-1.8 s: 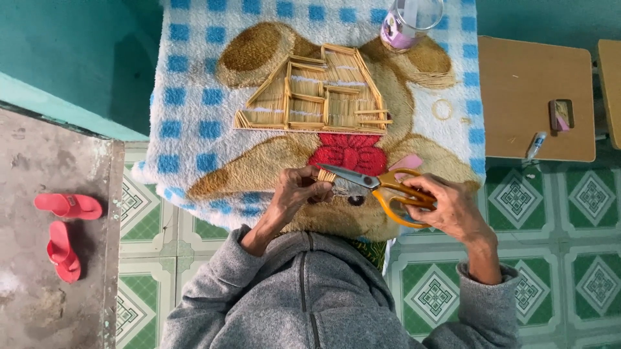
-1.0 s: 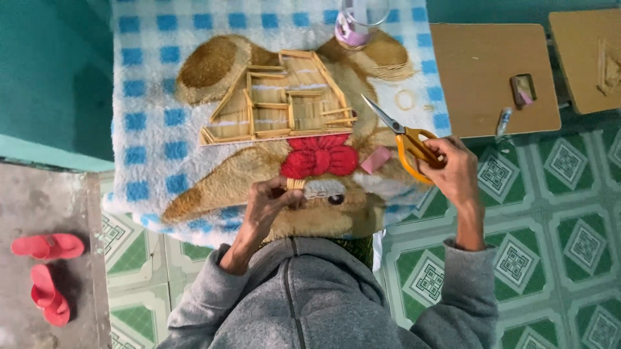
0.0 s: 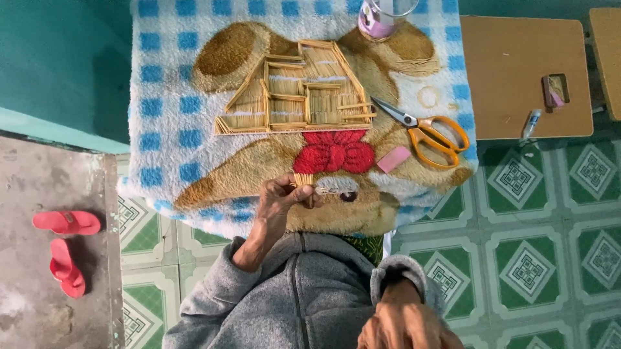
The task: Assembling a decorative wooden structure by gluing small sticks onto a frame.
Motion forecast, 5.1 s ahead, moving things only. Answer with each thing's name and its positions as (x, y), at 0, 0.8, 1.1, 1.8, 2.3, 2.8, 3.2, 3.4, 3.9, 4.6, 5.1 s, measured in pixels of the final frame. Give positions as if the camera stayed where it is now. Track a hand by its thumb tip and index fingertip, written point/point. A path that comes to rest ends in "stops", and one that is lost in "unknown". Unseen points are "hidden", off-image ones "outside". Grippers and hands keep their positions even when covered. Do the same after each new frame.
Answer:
bundle of small wooden sticks: (304, 181) (293, 179) (290, 178) (290, 177) (292, 178) (293, 178) (291, 178) (292, 177) (282, 174) (288, 173) (288, 173)
left hand: (312, 189)/(306, 189) (304, 180)/(304, 181) (303, 177)/(302, 176) (297, 177)/(295, 180) (298, 179)/(296, 182) (301, 180)/(297, 186) (298, 179)/(295, 186) (301, 177)/(298, 183) (293, 171)/(294, 177) (294, 177)/(290, 187) (293, 177)/(289, 188)

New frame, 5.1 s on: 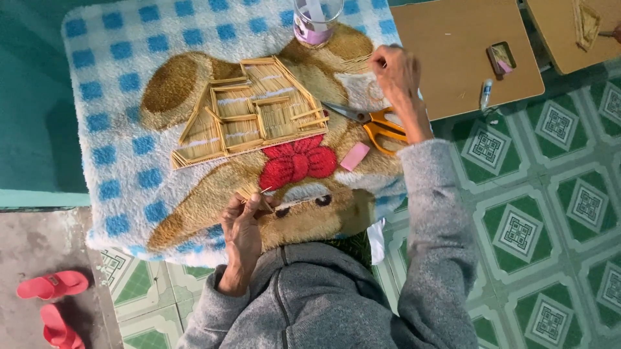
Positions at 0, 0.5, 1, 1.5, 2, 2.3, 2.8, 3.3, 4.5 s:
bundle of small wooden sticks: (249, 194) (249, 193) (246, 194) (246, 196) (261, 200) stops
single thin wooden stick: hidden hidden hidden hidden (286, 187) (283, 195) stops
left hand: (255, 197)/(253, 209) (256, 195)/(256, 203) (255, 196)/(250, 209) (253, 199)/(248, 211) (267, 201)/(271, 201) (270, 202)/(272, 203) (269, 202)/(271, 202) stops
right hand: (376, 59)/(371, 66) (346, 60)/(346, 59) (342, 51)/(343, 50) (349, 50)/(353, 30) (285, 185)/(286, 173) (278, 188)/(280, 179) (277, 192)/(278, 183) (273, 195)/(275, 187) (280, 188)/(283, 182)

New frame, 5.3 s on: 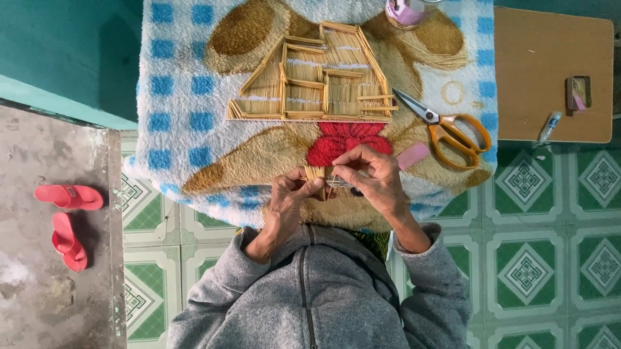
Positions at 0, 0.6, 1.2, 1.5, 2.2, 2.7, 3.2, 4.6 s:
left hand: (325, 179)/(323, 181) (326, 178)/(322, 180) (330, 180)/(327, 182) (335, 181)/(332, 181) (328, 173)/(322, 178) (331, 178)/(322, 178) (330, 180)/(324, 179) (337, 185)/(334, 186)
right hand: (331, 171)/(335, 164) (324, 174)/(329, 167) (317, 178)/(325, 173) (319, 177)/(326, 166) (329, 184)/(332, 154) (317, 212)/(323, 159) (316, 217)/(324, 158) (326, 178)/(330, 177)

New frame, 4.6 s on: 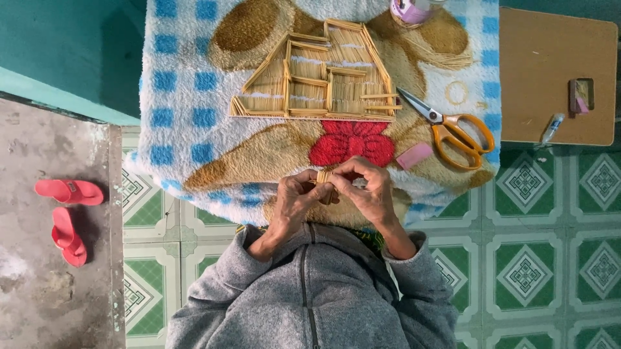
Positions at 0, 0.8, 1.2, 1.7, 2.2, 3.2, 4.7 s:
left hand: (340, 184)/(337, 184) (332, 177)/(329, 177) (332, 178)/(328, 176) (334, 179)/(327, 182) (338, 181)/(330, 186) (328, 182)/(326, 185) (332, 184)/(323, 196)
right hand: (328, 177)/(333, 175) (331, 180)/(334, 177) (335, 178)/(337, 182) (335, 179)/(338, 184) (337, 178)/(340, 185) (335, 180)/(339, 184) (474, 69)/(468, 69)

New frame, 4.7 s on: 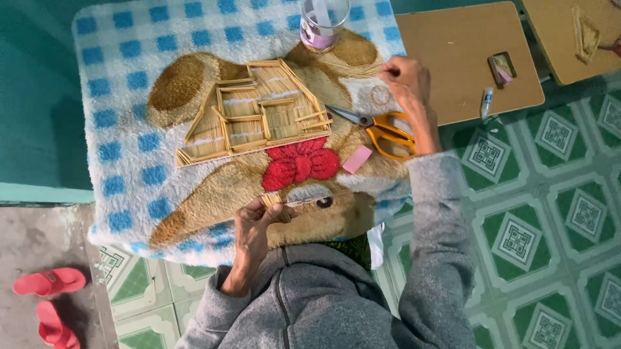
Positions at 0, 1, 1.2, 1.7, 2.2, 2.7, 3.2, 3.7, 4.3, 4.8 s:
bundle of small wooden sticks: (272, 201) (264, 199) (263, 201) (273, 203) (279, 204) (273, 206) (271, 206) (270, 206) (266, 207) (261, 174)
single thin wooden stick: hidden hidden hidden (367, 90) (304, 197) (290, 202) (289, 202) (287, 204) (280, 212) hidden
left hand: (281, 207)/(277, 220) (273, 203)/(272, 215) (271, 204)/(270, 217) (277, 205)/(275, 214) (281, 205)/(290, 201) (277, 208)/(286, 204) (276, 208)/(283, 203) (280, 209)/(283, 207) (280, 207)/(281, 209) (279, 177)/(278, 175)
right hand: (385, 74)/(381, 75) (337, 56)/(337, 61) (348, 53)/(346, 52) (368, 76)/(374, 59) (305, 188)/(304, 176) (287, 193)/(288, 181) (287, 193)/(287, 179) (279, 197)/(280, 185) (273, 205)/(274, 196) (262, 173)/(267, 164)

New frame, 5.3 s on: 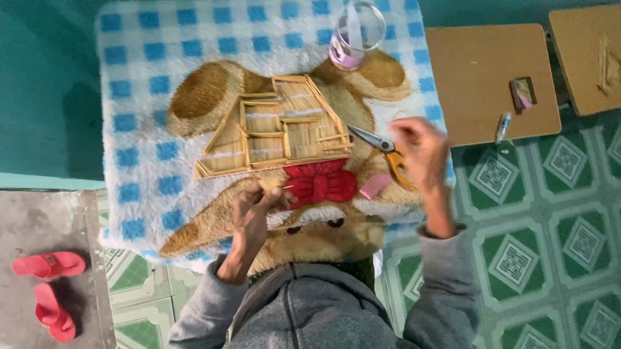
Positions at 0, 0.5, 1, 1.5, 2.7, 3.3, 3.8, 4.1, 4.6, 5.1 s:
bundle of small wooden sticks: (271, 184) (276, 199) (278, 217) (284, 224) (284, 228) (287, 232) (289, 235) (288, 239) (291, 248) (286, 253)
small pink block: (375, 185) (373, 183) (290, 205) (304, 213) (310, 197) (294, 232) (295, 223) (313, 212) (311, 237) (308, 240)
left hand: (282, 189)/(285, 187) (289, 204)/(289, 203) (296, 220)/(292, 226) (300, 237)/(292, 248) (298, 242)/(295, 246) (296, 237)/(294, 242) (296, 245)/(295, 249) (297, 250)/(297, 255) (299, 258)/(297, 260) (300, 262)/(296, 267)
right hand: (389, 136)/(387, 130) (374, 189)/(368, 173) (297, 199)/(281, 198) (312, 214)/(298, 204) (310, 209)/(291, 208) (301, 226)/(286, 223) (302, 224)/(286, 220) (313, 219)/(300, 214) (317, 250)/(298, 236) (313, 250)/(298, 232)

